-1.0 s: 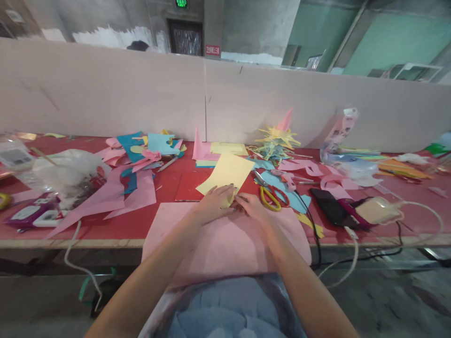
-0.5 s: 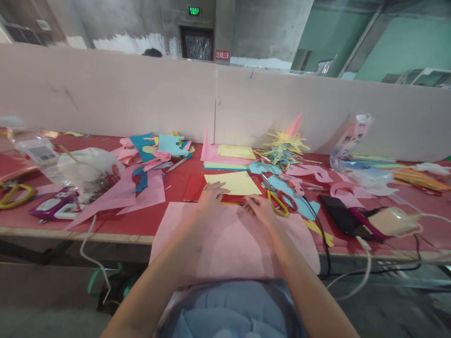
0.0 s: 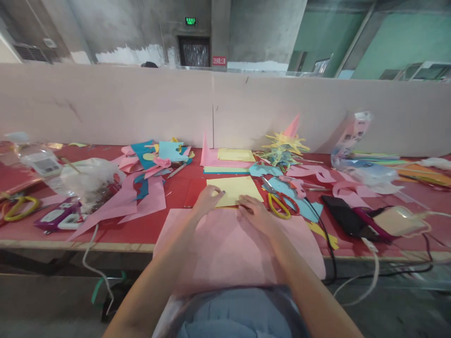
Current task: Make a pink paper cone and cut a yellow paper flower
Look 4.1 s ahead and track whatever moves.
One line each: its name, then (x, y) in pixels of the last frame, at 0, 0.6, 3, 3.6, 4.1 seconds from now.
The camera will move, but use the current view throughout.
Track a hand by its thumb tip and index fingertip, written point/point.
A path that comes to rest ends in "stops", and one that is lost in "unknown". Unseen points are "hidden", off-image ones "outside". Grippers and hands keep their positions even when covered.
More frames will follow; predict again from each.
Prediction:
red rectangular board: (197, 192) (197, 192) (197, 192) (197, 192) (222, 188)
pale pink pen: (178, 170) (185, 167) (288, 196) (282, 214) (282, 213)
yellow-handled scissors: (278, 203) (278, 203) (281, 194) (284, 197) (284, 197)
left hand: (221, 191)/(221, 192) (181, 172)/(182, 170) (236, 205)/(239, 192) (199, 192)/(193, 183) (196, 185)/(197, 184)
right hand: (242, 206)/(237, 201) (243, 206)/(237, 202) (283, 199)/(283, 197) (285, 209)/(283, 200) (279, 208)/(281, 202)

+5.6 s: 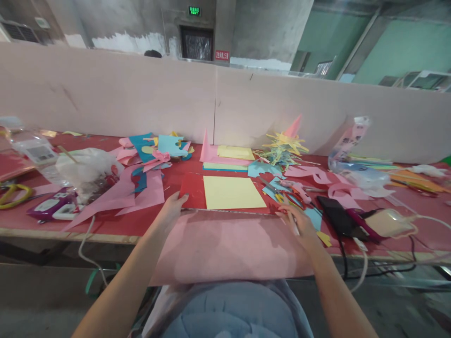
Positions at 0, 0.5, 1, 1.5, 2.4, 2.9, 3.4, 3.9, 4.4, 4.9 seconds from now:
red rectangular board: (225, 195) (226, 197) (226, 198) (221, 201) (219, 204) (222, 206) stops
pale pink pen: (293, 223) (290, 212) (290, 207) (271, 214) (271, 216) (272, 211) (281, 208) (280, 207) (282, 208) (268, 205)
left hand: (190, 195)/(193, 192) (192, 199)/(193, 196) (191, 200)/(193, 197) (189, 204)/(183, 192) (220, 218)/(220, 204) (240, 212)/(238, 196) (237, 189)/(232, 179) (239, 192)/(233, 179) (240, 194)/(233, 181) (242, 196)/(239, 178)
right hand: (282, 215)/(279, 209) (293, 211)/(283, 200) (281, 204)/(282, 198) (262, 213)/(264, 208) (265, 212)/(263, 209) (272, 207)/(271, 196) (275, 204)/(275, 196) (276, 203)/(275, 194) (278, 201)/(275, 194) (260, 200)/(261, 197)

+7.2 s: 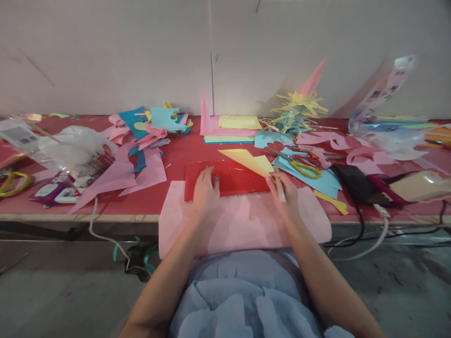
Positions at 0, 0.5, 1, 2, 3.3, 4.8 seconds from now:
yellow paper sheet: (248, 161) (240, 171) (239, 154) (247, 154) (238, 171) (234, 171)
pale pink pen: (280, 187) (270, 188) (263, 170) (279, 180) (246, 190) (251, 172)
left hand: (216, 176)/(215, 167) (200, 175)/(198, 162) (187, 175)/(179, 159) (215, 175)/(205, 160) (221, 185)/(220, 171) (209, 186)/(210, 176)
right hand: (269, 179)/(268, 179) (262, 187)/(257, 183) (258, 163)/(253, 162) (265, 168)/(262, 159) (238, 190)/(232, 178) (236, 165)/(234, 177)

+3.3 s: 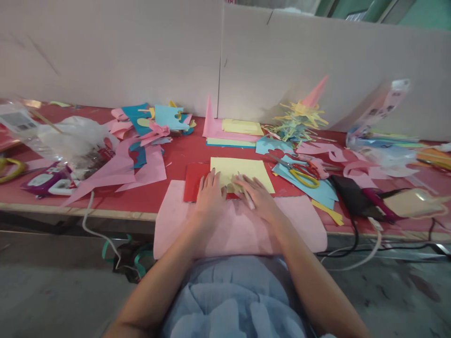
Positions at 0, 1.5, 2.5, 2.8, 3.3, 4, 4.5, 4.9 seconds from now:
pale pink pen: (247, 194) (254, 177) (242, 186) stops
left hand: (221, 187)/(221, 173) (210, 188)/(212, 178) (207, 190)/(211, 186) stops
right hand: (239, 194)/(233, 182) (239, 169)/(236, 180) (228, 178)/(230, 188) stops

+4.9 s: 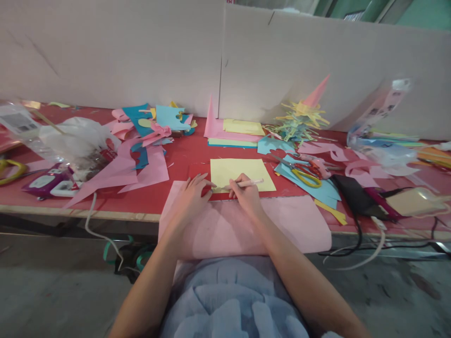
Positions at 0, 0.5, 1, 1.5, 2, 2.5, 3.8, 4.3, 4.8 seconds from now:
pale pink pen: (245, 184) (245, 183) (245, 183) (248, 183) (247, 184) (257, 182) (255, 184) stops
right hand: (231, 180)/(236, 189) (230, 182)/(236, 189) (230, 182)/(236, 189) (235, 178)/(239, 187) (234, 178)/(238, 188) (246, 175)/(248, 183) (245, 178)/(249, 188) stops

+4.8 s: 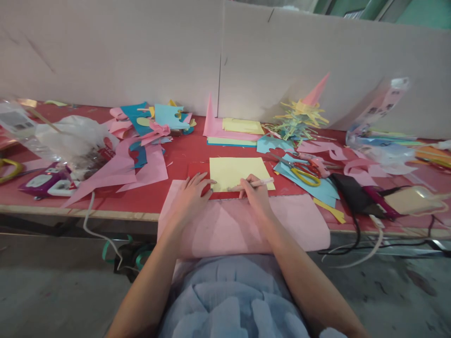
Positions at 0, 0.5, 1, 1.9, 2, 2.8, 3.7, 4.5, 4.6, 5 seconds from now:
pale pink pen: (252, 184) (253, 184) (253, 184) (252, 184) (254, 183) (254, 183) (263, 177) (262, 181) (262, 183) (258, 181)
right hand: (242, 179)/(247, 189) (243, 178)/(247, 189) (243, 179)/(248, 189) (244, 177)/(247, 187) (248, 175)/(250, 186) (248, 176)/(249, 186) (253, 170)/(255, 181) (253, 172)/(254, 184) (254, 173)/(255, 184) (251, 175)/(254, 185)

